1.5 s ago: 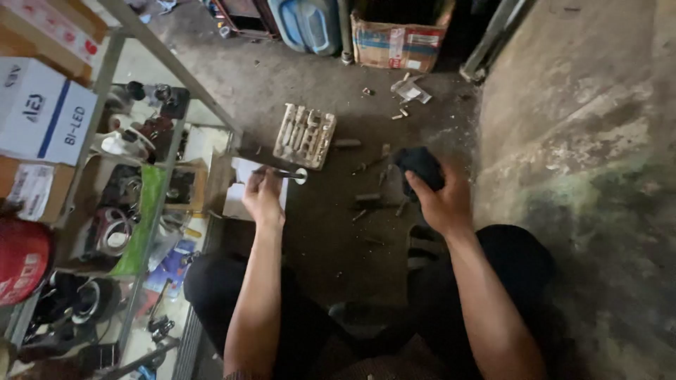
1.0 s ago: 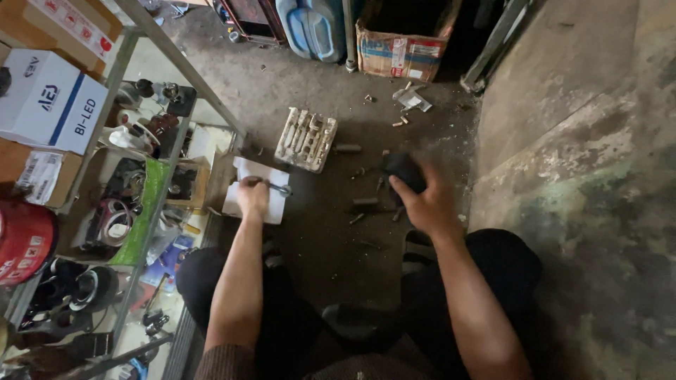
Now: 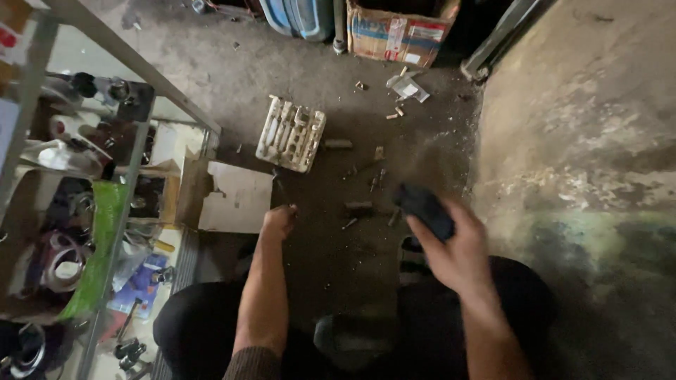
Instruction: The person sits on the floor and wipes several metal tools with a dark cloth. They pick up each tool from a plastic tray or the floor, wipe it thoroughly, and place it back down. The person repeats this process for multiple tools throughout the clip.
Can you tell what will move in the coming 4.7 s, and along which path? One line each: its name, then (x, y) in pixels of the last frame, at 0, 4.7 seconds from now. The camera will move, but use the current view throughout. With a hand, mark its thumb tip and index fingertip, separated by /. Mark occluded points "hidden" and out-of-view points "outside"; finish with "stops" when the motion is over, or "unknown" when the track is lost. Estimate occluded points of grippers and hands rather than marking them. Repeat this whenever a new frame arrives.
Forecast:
metal tool with round disc: (282, 190) (339, 153)
left hand: (296, 205)/(296, 212) (310, 159)/(307, 157)

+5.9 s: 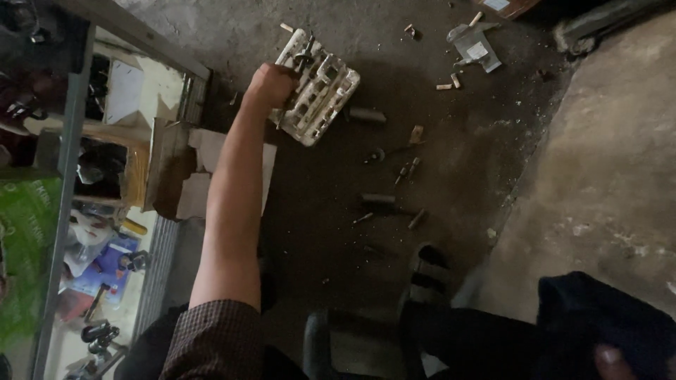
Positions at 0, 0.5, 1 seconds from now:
cross-shaped metal tool: (303, 58) (293, 71) (296, 81)

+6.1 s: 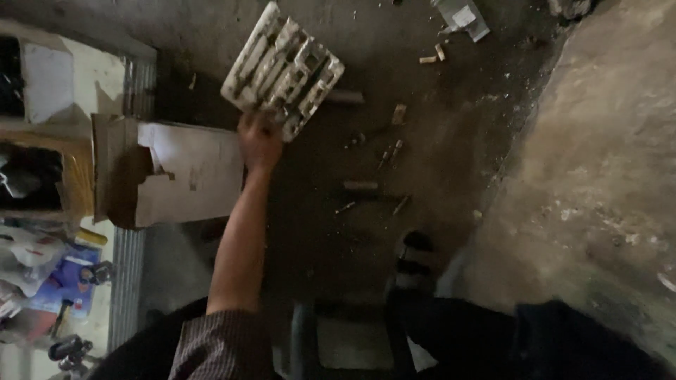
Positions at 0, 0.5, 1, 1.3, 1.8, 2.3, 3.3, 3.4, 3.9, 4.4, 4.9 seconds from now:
dark blue cloth: hidden hidden hidden (559, 337) (541, 360) (546, 367) outside (545, 377) (536, 378) outside outside
white plastic tool tray: (283, 72) (284, 72) (279, 72) (280, 135) (283, 181) (293, 189) stops
left hand: (278, 125)/(273, 116) (280, 116)/(253, 123) (280, 124)/(249, 130) (282, 164)/(257, 173) (277, 198)/(265, 202) (294, 193)/(299, 163) (292, 200)/(298, 188) (291, 197)/(297, 185) (295, 192)/(294, 176) (299, 192)/(291, 178) (302, 191)/(294, 183)

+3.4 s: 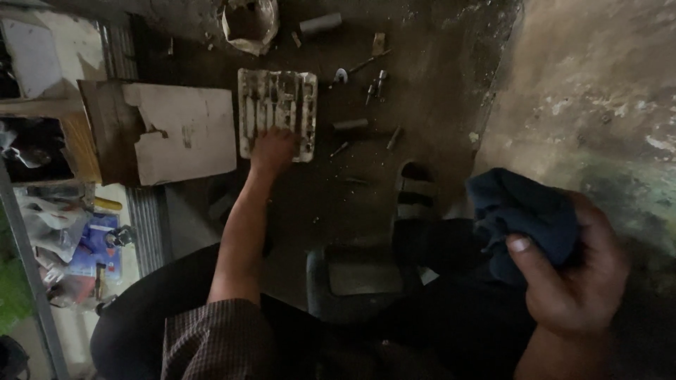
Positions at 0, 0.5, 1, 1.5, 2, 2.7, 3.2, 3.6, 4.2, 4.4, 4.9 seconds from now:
dark blue cloth: (520, 222) (511, 224) (510, 227) (511, 231) (507, 229) (505, 223) (497, 224) (499, 227) (495, 226) (494, 226) (483, 221)
left hand: (290, 149)/(294, 137) (293, 143)/(291, 128) (297, 142)/(288, 130) (300, 142)/(292, 136) (296, 139)/(291, 130) (288, 134)/(287, 126) (275, 141)/(292, 129) (280, 143)/(300, 131) (287, 152)/(299, 139) (291, 148)/(302, 136) (298, 123)/(307, 113)
right hand: (524, 238)/(545, 198) (514, 241)/(535, 202) (514, 244)/(537, 199) (515, 249)/(538, 201) (508, 247)/(532, 206) (504, 241)/(527, 197) (500, 243)/(520, 200) (496, 246)/(521, 204) (493, 245)/(516, 201) (491, 245)/(515, 201) (484, 242)/(507, 200)

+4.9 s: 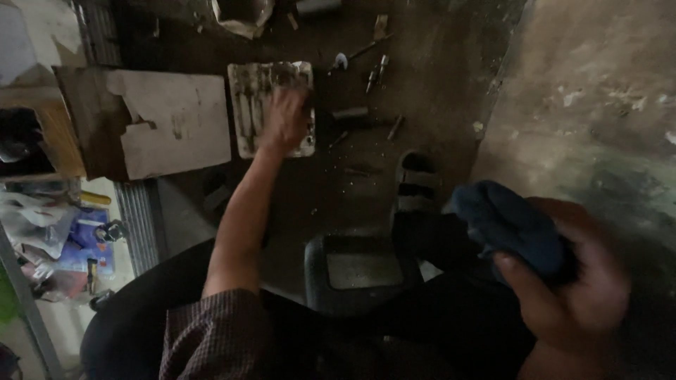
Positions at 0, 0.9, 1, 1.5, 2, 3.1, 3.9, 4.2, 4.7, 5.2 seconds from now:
left hand: (302, 105)/(311, 94) (304, 68)/(302, 62) (305, 68)/(299, 61) (308, 75)/(299, 72) (295, 87)/(295, 59) (299, 97)/(298, 55) (279, 91)/(300, 58) (283, 84)/(298, 64) (286, 91)/(303, 82) (290, 93)/(303, 82)
right hand: (508, 253)/(536, 205) (512, 256)/(545, 211) (512, 254)/(545, 207) (516, 263)/(549, 212) (511, 257)/(549, 212) (511, 247)/(542, 206) (509, 247)/(540, 202) (507, 251)/(538, 203) (497, 247)/(528, 196) (500, 252)/(533, 203)

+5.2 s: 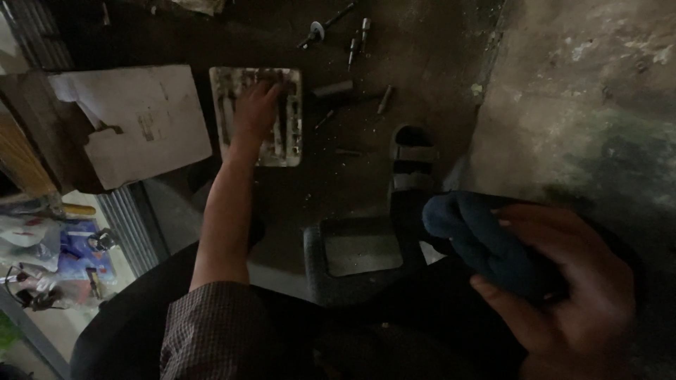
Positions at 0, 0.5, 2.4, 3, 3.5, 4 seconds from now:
dark blue cloth: (490, 243) (491, 243) hidden hidden (578, 122) (603, 229)
white plastic tool tray: (257, 116) (256, 114) hidden hidden (254, 186) (254, 186)
left hand: (268, 99)/(279, 85) (269, 109)/(282, 93) (311, 167)/(302, 156) (344, 185)/(336, 171) (302, 162)/(296, 151) (296, 159)/(291, 142)

